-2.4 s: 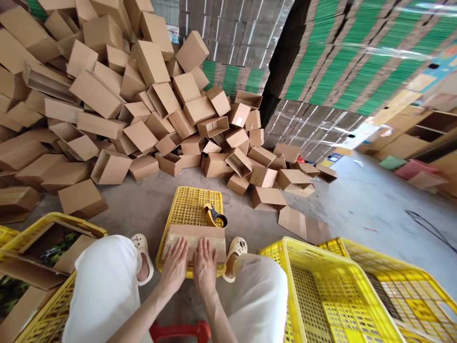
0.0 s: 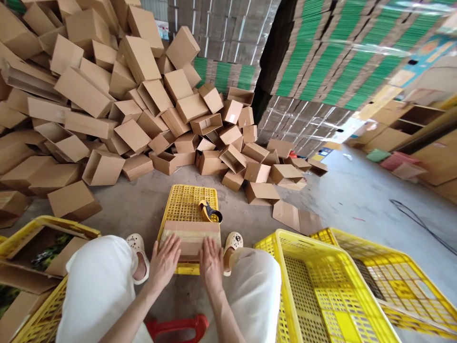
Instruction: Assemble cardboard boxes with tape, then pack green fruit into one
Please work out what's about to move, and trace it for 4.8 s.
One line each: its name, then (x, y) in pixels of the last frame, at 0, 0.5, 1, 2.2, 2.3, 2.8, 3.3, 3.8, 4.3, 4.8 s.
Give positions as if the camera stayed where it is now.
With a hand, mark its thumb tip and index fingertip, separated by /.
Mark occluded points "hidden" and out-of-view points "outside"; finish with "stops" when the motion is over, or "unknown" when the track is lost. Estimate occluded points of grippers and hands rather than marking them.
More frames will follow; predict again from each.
taped cardboard box: (191, 241) (191, 241) (198, 243) (189, 243) (190, 244) (195, 245) (199, 247) (200, 249) stops
left hand: (178, 252)/(184, 239) (166, 238)/(163, 231) unknown
right hand: (202, 251)/(203, 239) (218, 238)/(217, 234) (215, 245)/(218, 230) (190, 222)/(195, 218) (193, 219)/(195, 218) (200, 223)/(205, 218) (205, 218)/(205, 215) (206, 219)/(207, 219) (210, 221)/(205, 221) (211, 223)/(205, 221)

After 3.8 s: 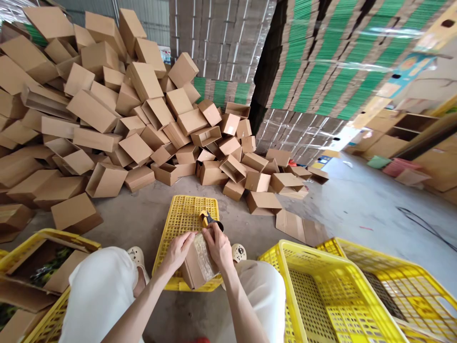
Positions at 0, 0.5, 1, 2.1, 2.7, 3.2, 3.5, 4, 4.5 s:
taped cardboard box: (199, 260) (203, 260) (203, 261) (202, 255) stops
left hand: (194, 234)/(200, 234) (195, 233)/(200, 236) (195, 233)/(201, 236) (195, 235)/(196, 225) (195, 236)/(196, 225) (200, 241)/(194, 222) (205, 243)/(198, 223) (201, 243)/(198, 226) (209, 242)/(200, 223)
right hand: (205, 229)/(205, 229) (209, 231)/(204, 231) (210, 233)/(204, 231) (208, 228)/(207, 227) (210, 246)/(208, 228) (215, 253)/(215, 231) (219, 247)/(218, 234) stops

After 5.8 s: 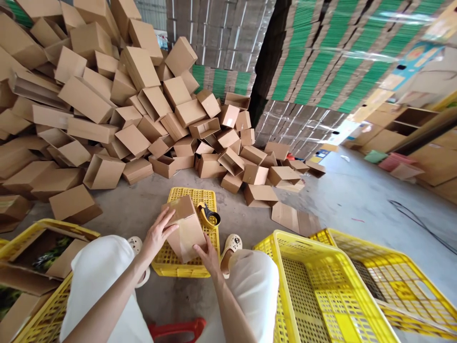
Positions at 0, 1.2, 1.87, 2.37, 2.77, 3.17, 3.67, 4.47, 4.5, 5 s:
taped cardboard box: (185, 230) (185, 234) (188, 238) (189, 238) (189, 234) (181, 233) (196, 241) stops
left hand: (176, 225)/(175, 210) (164, 234)/(162, 232) unknown
right hand: (195, 247)/(201, 232) (207, 237)/(209, 229) (215, 236)/(215, 235) (213, 235)/(214, 224) (218, 233)/(219, 227) (209, 237)/(206, 238) unknown

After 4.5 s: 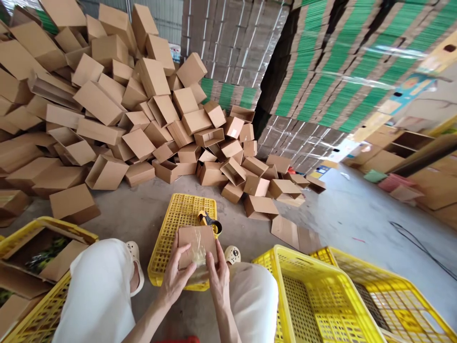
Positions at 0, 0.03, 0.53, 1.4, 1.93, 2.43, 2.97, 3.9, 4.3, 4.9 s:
taped cardboard box: (196, 252) (196, 252) (195, 249) (192, 250) (185, 267) (183, 270) (183, 272) (192, 239) (192, 236) (192, 234)
left hand: (193, 260)/(190, 245) (193, 260)/(190, 244) (189, 239)/(179, 218) (190, 242)/(185, 234) (175, 285)/(176, 268) (179, 260)/(186, 246) (185, 237)/(183, 226) (184, 237)/(176, 227) (188, 250)/(174, 226) (183, 241)/(174, 226)
right hand: (209, 254)/(217, 241) (207, 255)/(217, 241) (201, 233)/(211, 216) (198, 246)/(205, 238) (183, 291)/(182, 275) (187, 264)/(184, 247) (189, 235)/(191, 225) (215, 230)/(210, 221) unknown

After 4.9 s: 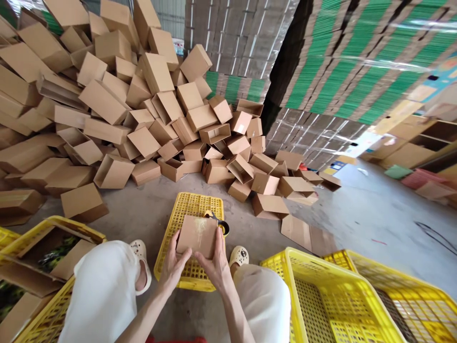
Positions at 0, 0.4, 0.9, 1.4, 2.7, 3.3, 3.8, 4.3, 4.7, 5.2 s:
taped cardboard box: (198, 238) (197, 246) (200, 249) (199, 252) (197, 251) stops
left hand: (188, 246)/(179, 229) (189, 251)/(181, 230) (194, 238)/(190, 221) (193, 241)/(194, 224) (191, 240)/(191, 228) (190, 234)/(187, 229) (186, 256)/(188, 226) (187, 251)/(190, 231) (186, 252)/(189, 230) (189, 250)/(188, 231)
right hand: (198, 250)/(219, 227) (203, 228)/(204, 222) (210, 230)/(206, 226) (212, 234)/(207, 229) (208, 234)/(204, 229) stops

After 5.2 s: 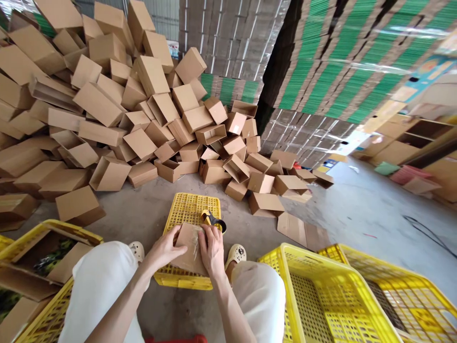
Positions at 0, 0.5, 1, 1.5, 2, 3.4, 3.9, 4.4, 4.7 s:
left hand: (187, 247)/(186, 229) (186, 245)/(183, 230) (187, 261)/(181, 234) unknown

